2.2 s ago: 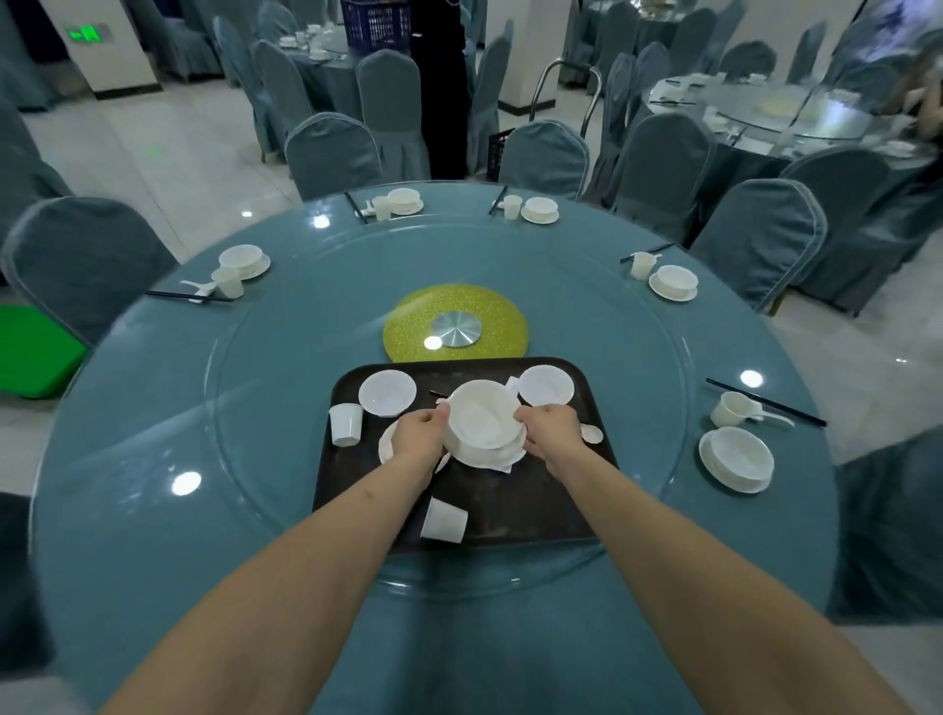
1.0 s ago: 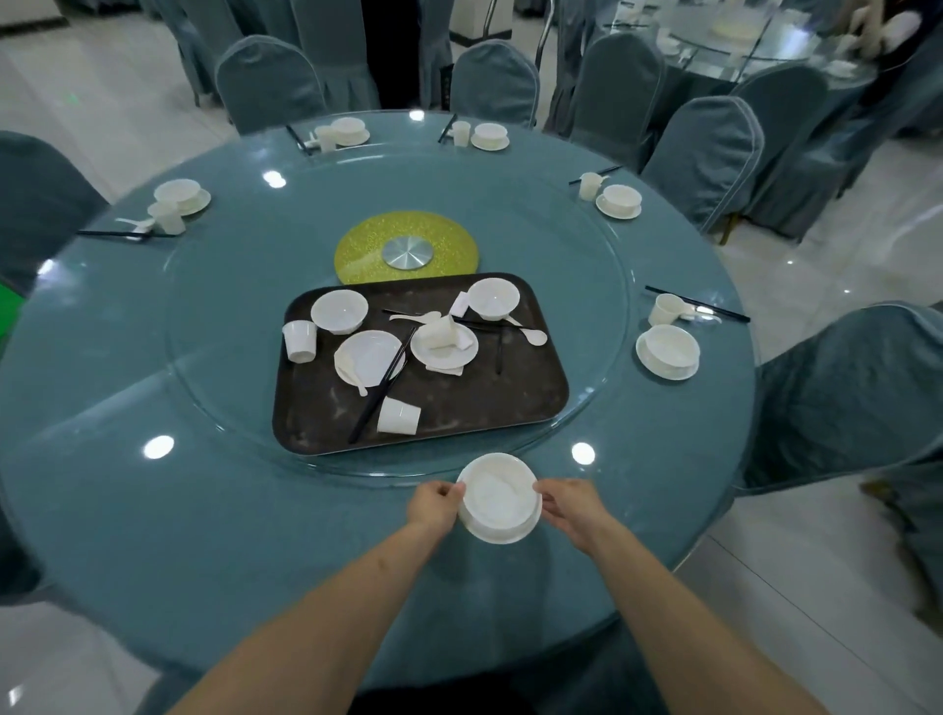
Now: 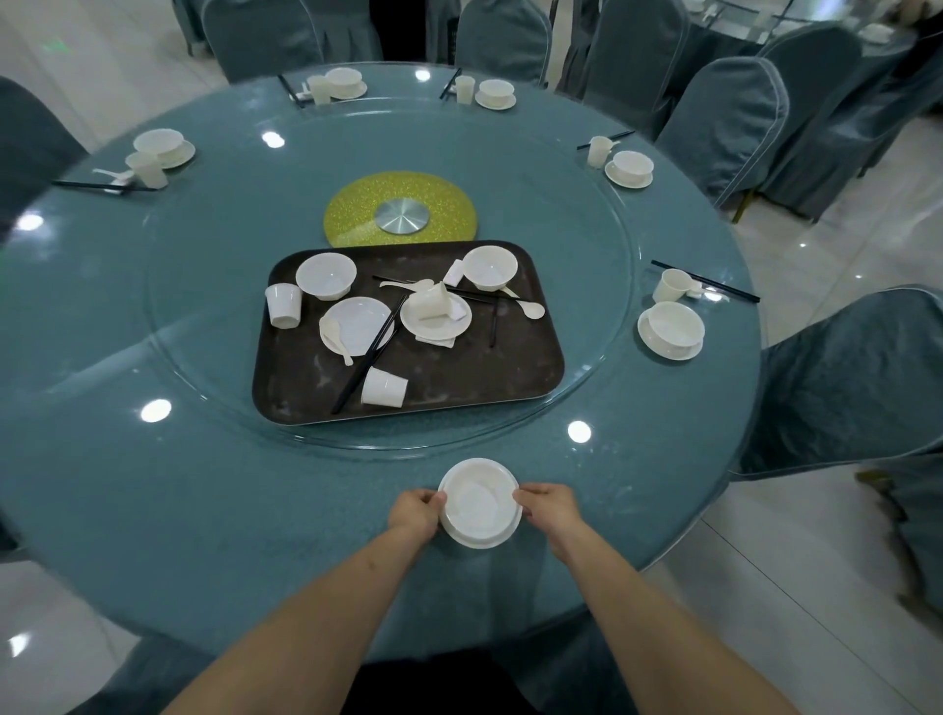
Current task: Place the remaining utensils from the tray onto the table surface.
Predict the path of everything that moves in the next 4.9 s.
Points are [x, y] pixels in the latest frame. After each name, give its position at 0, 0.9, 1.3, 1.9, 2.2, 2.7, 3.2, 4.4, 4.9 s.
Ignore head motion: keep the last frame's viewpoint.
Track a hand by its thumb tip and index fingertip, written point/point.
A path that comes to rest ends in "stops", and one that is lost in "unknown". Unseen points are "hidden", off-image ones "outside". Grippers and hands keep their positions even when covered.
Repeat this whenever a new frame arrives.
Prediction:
white chopstick rest: [454, 273] [454, 273] [454, 273] [454, 273] [454, 273] [454, 273] [454, 273] [443, 256] [459, 274]
left hand: [441, 496]/[444, 505] [442, 490]/[444, 500] [441, 486]/[435, 501] [413, 398]/[414, 397] [436, 382]/[438, 377] [382, 343]/[387, 343] [361, 328]/[370, 332] [350, 328]/[361, 336] [373, 354]/[385, 361]
right hand: [513, 497]/[517, 491] [511, 489]/[513, 482] [517, 475]/[520, 474] [484, 378]/[486, 372] [470, 345]/[473, 342] [460, 302]/[461, 300] [444, 267]/[457, 254] [454, 243]/[456, 242] [473, 273]/[475, 269]

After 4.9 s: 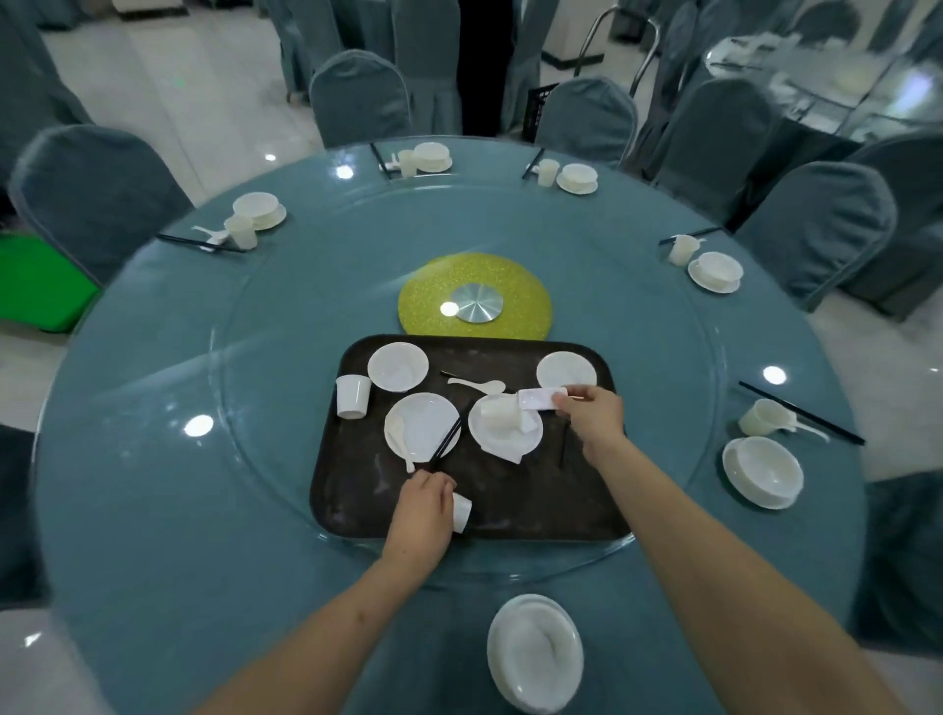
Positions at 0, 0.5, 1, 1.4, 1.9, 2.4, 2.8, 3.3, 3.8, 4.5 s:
white chopstick rest: [541, 398] [611, 495] [634, 610] [628, 652] stops
left hand: [443, 482]/[453, 487] [483, 558]/[487, 558] [471, 594]/[476, 577] [472, 592]/[474, 568] [474, 591]/[473, 567] [472, 591]/[474, 574] [473, 582]/[476, 565] [408, 537]/[417, 526] [398, 502]/[391, 499] [408, 506]/[403, 499]
right hand: [556, 398]/[559, 395] [627, 497]/[632, 496] [651, 614]/[656, 610] [643, 653]/[647, 649] [646, 650]/[649, 648] [644, 650]/[647, 649] [647, 627]/[657, 629] [543, 519]/[546, 519] [481, 468]/[488, 465] [480, 470]/[485, 466]

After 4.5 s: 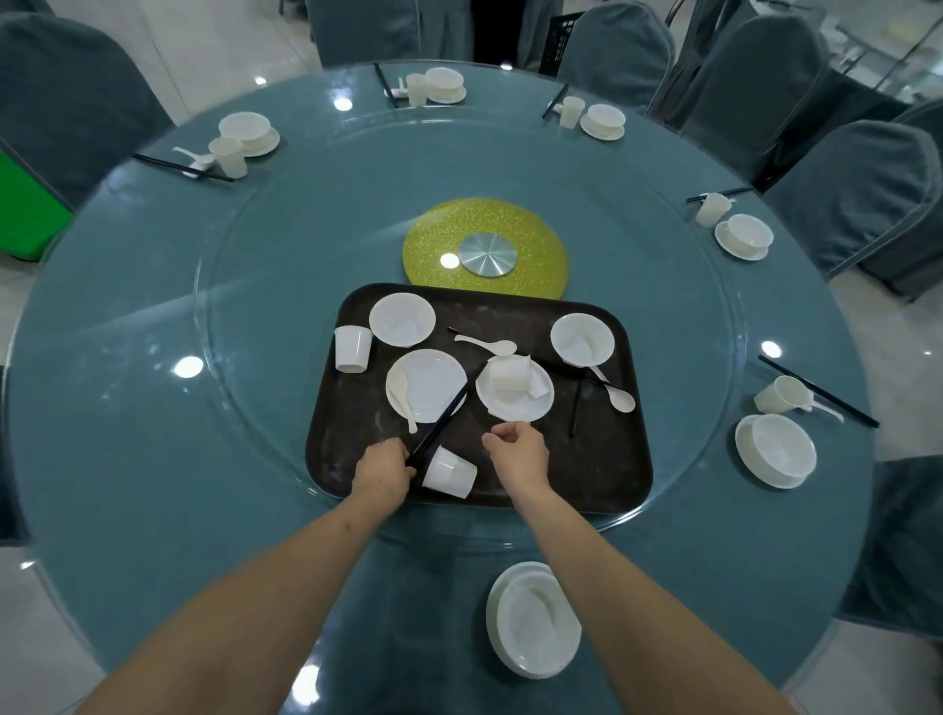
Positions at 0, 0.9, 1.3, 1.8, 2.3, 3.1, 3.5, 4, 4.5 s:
pair of black chopsticks: [442, 420] [486, 402] [536, 456] [595, 505] [613, 551] [647, 614] [643, 623] [633, 618] [629, 615]
left hand: [409, 469]/[404, 461] [454, 490]/[447, 482] [511, 534]/[502, 530] [579, 604]/[579, 613] [596, 657]/[594, 659] [493, 607]/[503, 601] [466, 626]/[467, 609] [458, 630]/[458, 614] [457, 633]/[462, 620]
right hand: [488, 436]/[493, 433] [488, 410]/[489, 406] [540, 450]/[549, 446] [607, 511]/[602, 501] [624, 570]/[619, 568] [661, 633]/[658, 644] [660, 645]/[663, 644] [650, 641]/[660, 647] [648, 644]/[658, 649]

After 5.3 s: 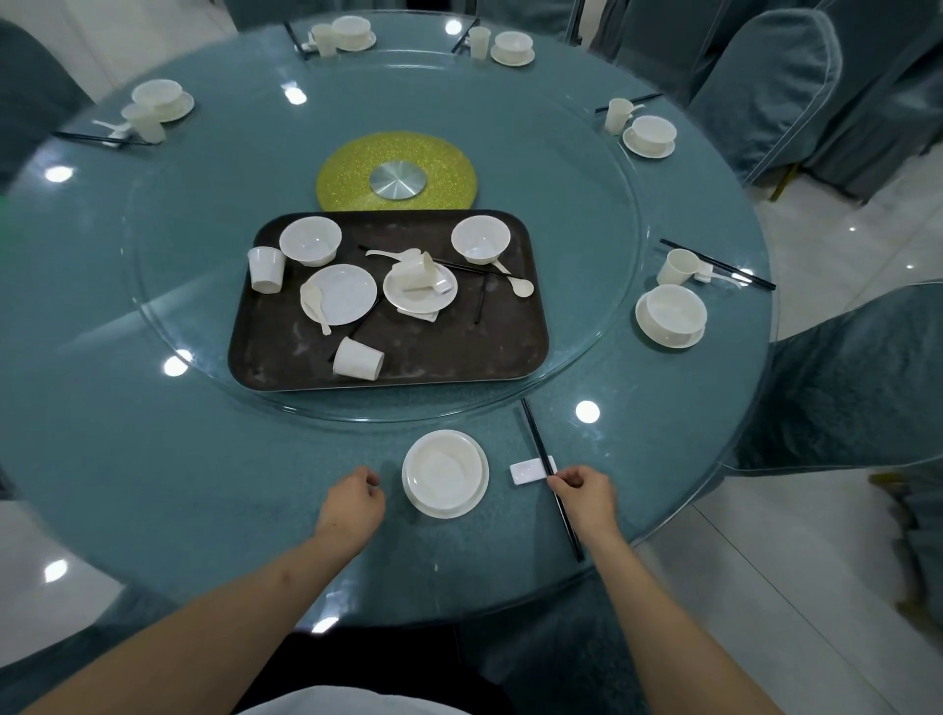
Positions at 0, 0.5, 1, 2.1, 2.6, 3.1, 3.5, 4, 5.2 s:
pair of black chopsticks: [551, 478] [553, 479] [546, 450] stops
white ceramic cup: [358, 360] [358, 360] [358, 360] [351, 354] [352, 351] [439, 350] [499, 399] [495, 410] [494, 422]
left hand: [367, 490]/[375, 485] [365, 490]/[374, 485] [347, 453]/[356, 455] [303, 405]/[312, 376] [302, 411]/[308, 377] [327, 407]/[337, 376] [336, 411]/[347, 379] [338, 414]/[351, 385] [336, 416]/[352, 388]
right hand: [551, 482]/[554, 483] [554, 480]/[557, 484] [510, 422]/[511, 431] [342, 366]/[360, 330] [342, 365]/[360, 335] [424, 361]/[452, 330] [483, 407]/[504, 388] [479, 424]/[500, 402] [468, 439]/[515, 404]

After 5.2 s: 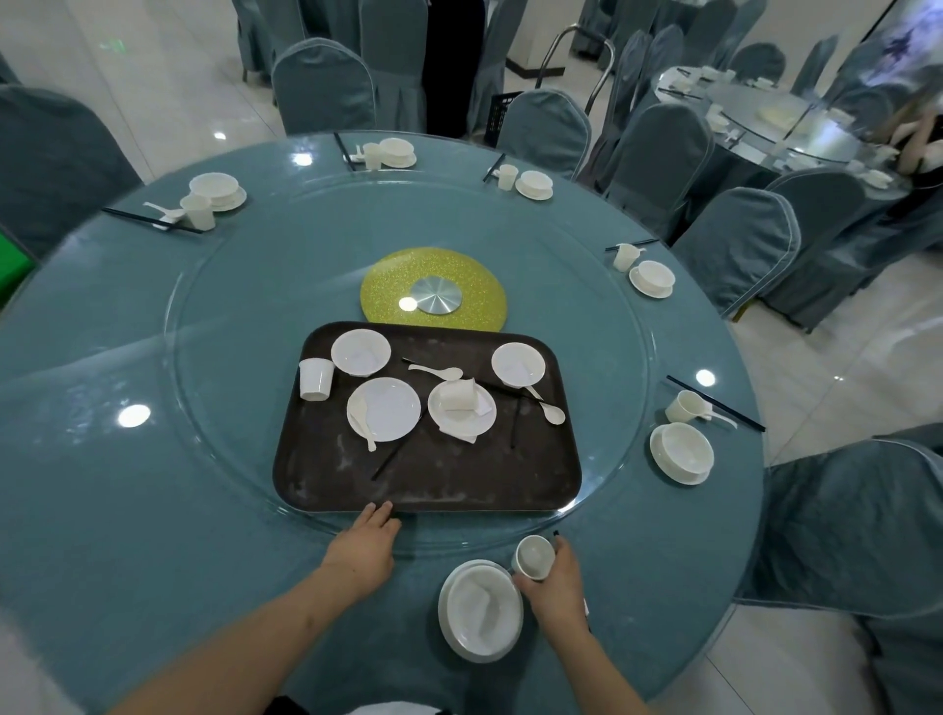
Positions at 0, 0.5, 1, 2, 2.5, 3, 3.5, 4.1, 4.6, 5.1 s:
white ceramic soup spoon: [438, 372] [438, 372] [438, 372] [425, 368] [424, 362] [439, 359] [506, 416] [573, 542] [572, 614] [558, 613]
left hand: [382, 545]/[396, 512] [386, 531]/[398, 503] [395, 513]/[402, 501] [399, 499]/[400, 491] [399, 500]/[403, 490] [405, 526]/[406, 500] [406, 539]/[408, 499] stops
right hand: [510, 577]/[552, 539] [528, 525]/[543, 506] [504, 458]/[510, 447] [420, 367]/[423, 364] [426, 362]/[428, 361] [442, 345]/[446, 343] [505, 417]/[507, 415] [594, 563]/[594, 561] [582, 644]/[575, 639] [571, 645]/[561, 642]

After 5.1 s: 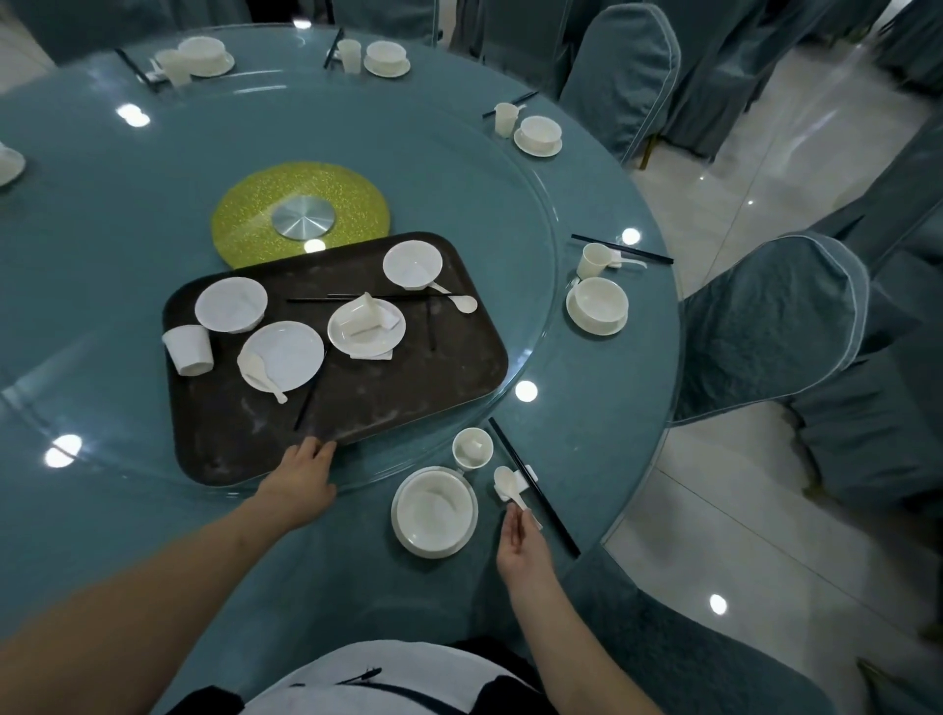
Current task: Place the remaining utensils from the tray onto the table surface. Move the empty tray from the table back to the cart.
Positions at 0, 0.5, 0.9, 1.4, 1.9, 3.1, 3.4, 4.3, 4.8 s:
left hand: [330, 480]/[328, 437] [328, 480]/[325, 437] [325, 479]/[324, 438] [324, 478]/[322, 440] [313, 478]/[307, 452] [187, 419]/[148, 356] [175, 502]/[117, 423] unknown

